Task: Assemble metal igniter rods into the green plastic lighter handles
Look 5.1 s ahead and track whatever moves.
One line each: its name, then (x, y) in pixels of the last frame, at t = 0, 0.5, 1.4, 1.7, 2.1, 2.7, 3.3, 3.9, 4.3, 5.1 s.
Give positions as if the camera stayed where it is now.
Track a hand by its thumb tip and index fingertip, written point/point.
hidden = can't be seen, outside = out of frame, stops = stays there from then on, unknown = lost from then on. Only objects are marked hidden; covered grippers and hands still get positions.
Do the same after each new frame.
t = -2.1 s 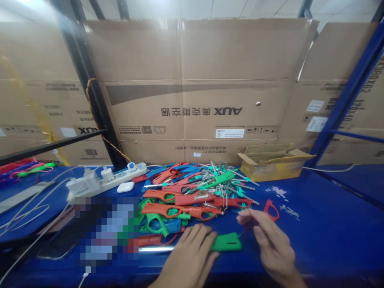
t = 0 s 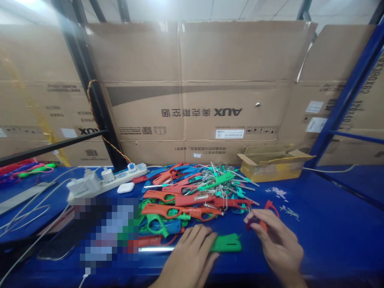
red-handled screwdriver: (248, 226) (249, 225) (250, 230) (249, 226) (247, 225) (248, 223) (252, 218) (253, 232) hidden hidden
left hand: (217, 252)/(219, 235) (216, 252)/(218, 235) (217, 252)/(218, 235) (217, 251)/(218, 235) (217, 252)/(219, 235) (217, 251)/(218, 235) (217, 251)/(218, 235) (217, 253)/(218, 235) (215, 249)/(217, 224) (200, 253)/(218, 250)
right hand: (253, 224)/(251, 215) (253, 224)/(250, 217) (253, 228)/(251, 223) (246, 226)/(250, 221) (254, 223)/(245, 212) (251, 217)/(244, 208) (248, 217)/(252, 214) (251, 230)/(256, 216) (229, 230)/(216, 218) (219, 258)/(208, 230)

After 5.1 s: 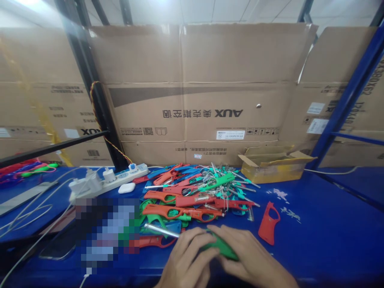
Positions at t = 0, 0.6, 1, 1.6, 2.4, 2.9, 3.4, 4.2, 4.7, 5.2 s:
green lighter with metal nozzle: (210, 240) (218, 221) (221, 222) (225, 218) hidden hidden hidden hidden hidden hidden
open green handle shell: (220, 182) (220, 182) (220, 182) (220, 182) (220, 182) (220, 182) (220, 182) (219, 180) (216, 215) (223, 228)
left hand: (200, 254)/(218, 251) (213, 261)/(221, 266) (213, 261)/(220, 264) (213, 260)/(220, 263) (215, 263)/(222, 265) (219, 266)/(221, 265) (218, 265)/(221, 264) (212, 258)/(222, 266) (189, 158)/(194, 157) (192, 174)/(197, 172)
right hand: (220, 259)/(208, 231) (226, 230)/(217, 218) (223, 231)/(219, 221) (228, 226)/(223, 218) unknown

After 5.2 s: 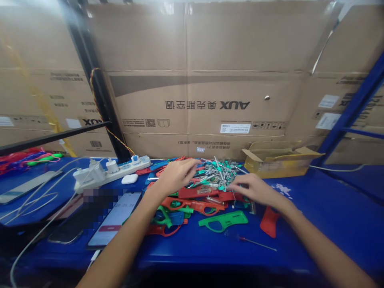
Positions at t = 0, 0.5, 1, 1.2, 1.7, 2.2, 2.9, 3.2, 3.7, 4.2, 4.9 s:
metal igniter rod with green collar and wires: hidden (219, 169) (236, 148) (246, 149) (218, 179) (207, 169) (207, 170) (208, 174) (205, 172) (200, 167) (209, 173)
left hand: (195, 167)/(200, 165) (203, 175)/(210, 171) (205, 176)/(210, 173) (205, 174)/(212, 171) (214, 180)/(221, 174) (206, 171)/(210, 162) (208, 173)/(211, 169) (211, 176)/(212, 172) (207, 174)/(209, 170) (203, 168)/(204, 166) (211, 174)/(214, 174)
right hand: (228, 187)/(230, 193) (222, 178)/(223, 178) (233, 162)/(231, 165) (236, 161)/(233, 165) (225, 176)/(217, 183) (224, 184)/(219, 172) (228, 179)/(225, 182) (224, 186)/(218, 186) (227, 180)/(223, 181) (235, 172)/(229, 173) (230, 180)/(223, 179)

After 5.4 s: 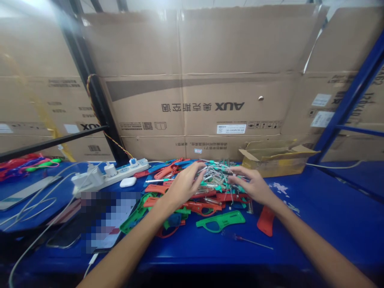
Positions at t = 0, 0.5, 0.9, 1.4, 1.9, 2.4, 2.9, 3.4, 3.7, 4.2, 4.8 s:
metal igniter rod with green collar and wires: (202, 170) (200, 171) (201, 170) (197, 208) (199, 221) (199, 220) (199, 220) (199, 224) stops
left hand: (205, 172)/(207, 169) (205, 171)/(204, 169) (204, 171)/(206, 167) (196, 211)/(202, 208) (202, 223)/(205, 219) (201, 223)/(204, 222) (199, 220)/(203, 219) (200, 223)/(202, 226) stops
right hand: (229, 176)/(225, 173) (232, 176)/(229, 172) (231, 177)/(229, 176) (234, 216)/(229, 213) (235, 225)/(229, 223) (233, 226)/(227, 225) (234, 226)/(227, 223) (235, 228)/(227, 228) stops

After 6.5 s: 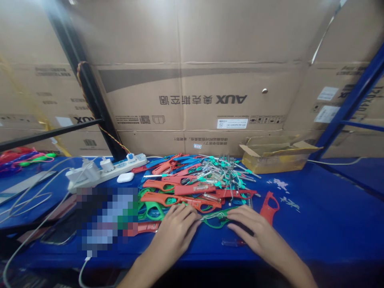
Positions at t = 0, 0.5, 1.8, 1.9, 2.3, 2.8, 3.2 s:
open green handle shell: (219, 218) (218, 224) (220, 225) (220, 225) (221, 227) (225, 229) (221, 229)
left hand: (199, 221)/(201, 223) (205, 224)/(203, 222) (212, 220)/(213, 221) (213, 221)/(213, 221) (214, 221)/(214, 225) (215, 224)/(216, 226) (213, 221)/(212, 226)
right hand: (231, 225)/(224, 220) (230, 235)/(222, 231) (231, 231)/(223, 231) (230, 232)/(223, 231) (229, 234)/(216, 224) (229, 233)/(217, 228) (229, 234)/(216, 224)

